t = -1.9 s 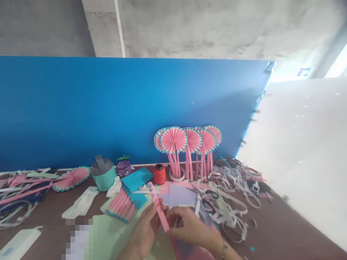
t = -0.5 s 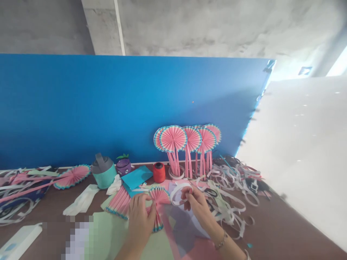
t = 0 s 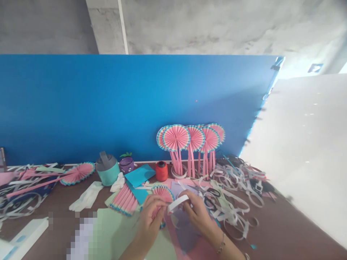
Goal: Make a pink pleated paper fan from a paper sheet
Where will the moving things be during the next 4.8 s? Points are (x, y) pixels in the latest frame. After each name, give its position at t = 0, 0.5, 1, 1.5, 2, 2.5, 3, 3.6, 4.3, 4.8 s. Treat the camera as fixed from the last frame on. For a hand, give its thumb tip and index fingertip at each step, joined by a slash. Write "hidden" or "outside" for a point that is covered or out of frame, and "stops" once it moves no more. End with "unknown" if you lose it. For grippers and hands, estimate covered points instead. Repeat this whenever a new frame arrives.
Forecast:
roll of white double-sided tape: (179, 204) (179, 198) (175, 200) (175, 204) (171, 204) (179, 214) stops
left hand: (164, 206)/(168, 210) (140, 191)/(127, 181) (162, 206)/(165, 199) (163, 207)/(165, 207) (162, 202)/(161, 205) (160, 203)/(160, 205) stops
right hand: (184, 201)/(180, 204) (182, 194)/(181, 196) (181, 200)/(180, 205) (179, 196)/(176, 196) (169, 215)/(173, 223) (178, 204)/(180, 216) (179, 204)/(180, 216) (179, 203)/(177, 214) (179, 203)/(177, 213) (180, 204)/(180, 215)

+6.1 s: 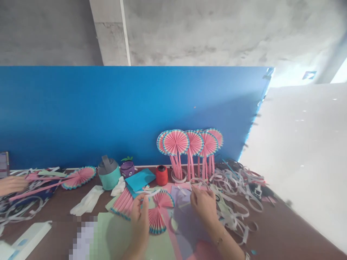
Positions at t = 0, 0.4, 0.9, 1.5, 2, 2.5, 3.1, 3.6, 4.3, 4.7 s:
pink pleated paper fan with blue edge: (159, 210) (159, 210) (161, 208) (164, 211) (167, 221) (168, 228) (168, 229) (167, 231) (166, 231) (163, 225)
left hand: (145, 197)/(147, 197) (162, 206)/(163, 209) (156, 209)/(151, 190) (162, 212)/(160, 196) (166, 222)/(167, 204) (167, 231)/(171, 207) (172, 230)/(173, 208) (171, 227)/(174, 207) (177, 226)/(176, 208) (169, 215)/(166, 195)
right hand: (195, 193)/(190, 193) (175, 209)/(172, 207) (177, 205)/(176, 209) (177, 220)/(175, 224) (184, 218)/(182, 221) (185, 222)/(180, 227) (186, 222)/(181, 227) (184, 219)/(182, 222) (181, 220)/(180, 222) (184, 197)/(185, 196)

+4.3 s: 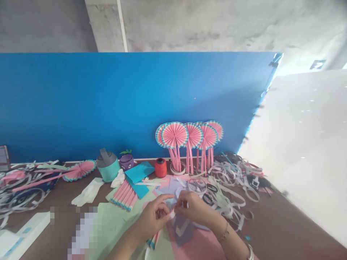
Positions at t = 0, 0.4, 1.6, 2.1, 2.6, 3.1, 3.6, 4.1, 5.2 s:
pink pleated paper fan with blue edge: (164, 220) (161, 214) (164, 215) (171, 218) (172, 220) (171, 224) (170, 227) (169, 229) (166, 229)
left hand: (175, 215)/(174, 199) (168, 205)/(165, 187) (168, 200)/(160, 186) (164, 196)/(170, 198) (166, 196)/(164, 205) (168, 199)/(165, 209) (167, 201)/(166, 207) (167, 201)/(166, 208) (168, 200)/(164, 210)
right hand: (179, 210)/(178, 211) (182, 188)/(184, 187) (170, 196)/(176, 192) (169, 203)/(174, 196) (170, 201)/(169, 200) (172, 202)/(171, 207) (173, 207)/(168, 212) (174, 211)/(166, 213) (172, 213)/(165, 218)

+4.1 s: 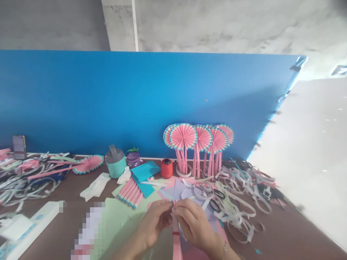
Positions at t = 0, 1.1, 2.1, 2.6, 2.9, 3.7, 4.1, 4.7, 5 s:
pink pleated paper fan with blue edge: (176, 232) (172, 232) (170, 231) (164, 231) stops
left hand: (174, 203)/(172, 210) (174, 202)/(170, 212) (174, 201)/(173, 210) (172, 197)/(175, 210) (166, 194)/(172, 227) (171, 197)/(174, 215) (171, 197)/(173, 219) (173, 202)/(170, 218) (173, 201)/(172, 209)
right hand: (181, 214)/(173, 215) (179, 216)/(171, 220) (177, 211)/(175, 217) (175, 204)/(176, 210) (175, 204)/(176, 210) (176, 204)/(176, 210) (177, 203)/(176, 207) (178, 213)/(175, 221) (174, 227)/(170, 235)

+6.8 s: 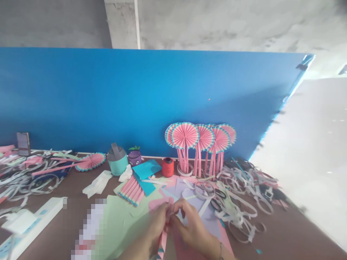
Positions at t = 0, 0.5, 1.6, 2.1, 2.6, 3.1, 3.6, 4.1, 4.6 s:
left hand: (174, 201)/(172, 213) (174, 203)/(170, 213) (175, 202)/(175, 213) (174, 202)/(175, 213) (174, 204)/(172, 214) (174, 200)/(171, 215) (173, 200)/(170, 213) (174, 201)/(171, 212) (177, 206)/(172, 200)
right hand: (176, 215)/(175, 215) (176, 218)/(172, 221) (176, 211)/(174, 202) (177, 211)/(174, 201) (177, 211)/(173, 204) (177, 203)/(174, 208) (177, 205)/(172, 208) (177, 202)/(175, 209) (178, 203)/(177, 201)

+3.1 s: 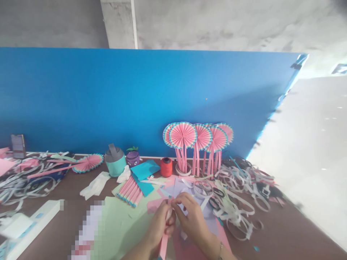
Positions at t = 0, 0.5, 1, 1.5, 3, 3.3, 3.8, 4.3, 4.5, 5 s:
pink pleated paper fan with blue edge: (165, 231) (165, 231) (166, 231) (168, 227) (173, 213) (156, 186) (149, 198) stops
roll of white double-sided tape: (203, 189) (203, 189) (203, 189) (203, 189) (203, 189) (203, 189) (203, 189) (203, 189) (203, 189) (208, 184)
left hand: (172, 200)/(170, 215) (172, 199)/(169, 213) (172, 201)/(170, 212) (175, 205)/(171, 200) (175, 201)/(174, 217) (150, 191)/(156, 185) (171, 212)/(176, 199) (176, 227)/(180, 212) (177, 234)/(182, 214) (184, 251)/(190, 218)
right hand: (175, 203)/(172, 208) (175, 204)/(170, 208) (175, 202)/(173, 209) (176, 203)/(175, 200) (188, 184)/(181, 198) (186, 200)/(185, 205) (186, 199)/(184, 203) (183, 200)/(181, 207) (194, 195)/(189, 195) (203, 194)/(197, 188)

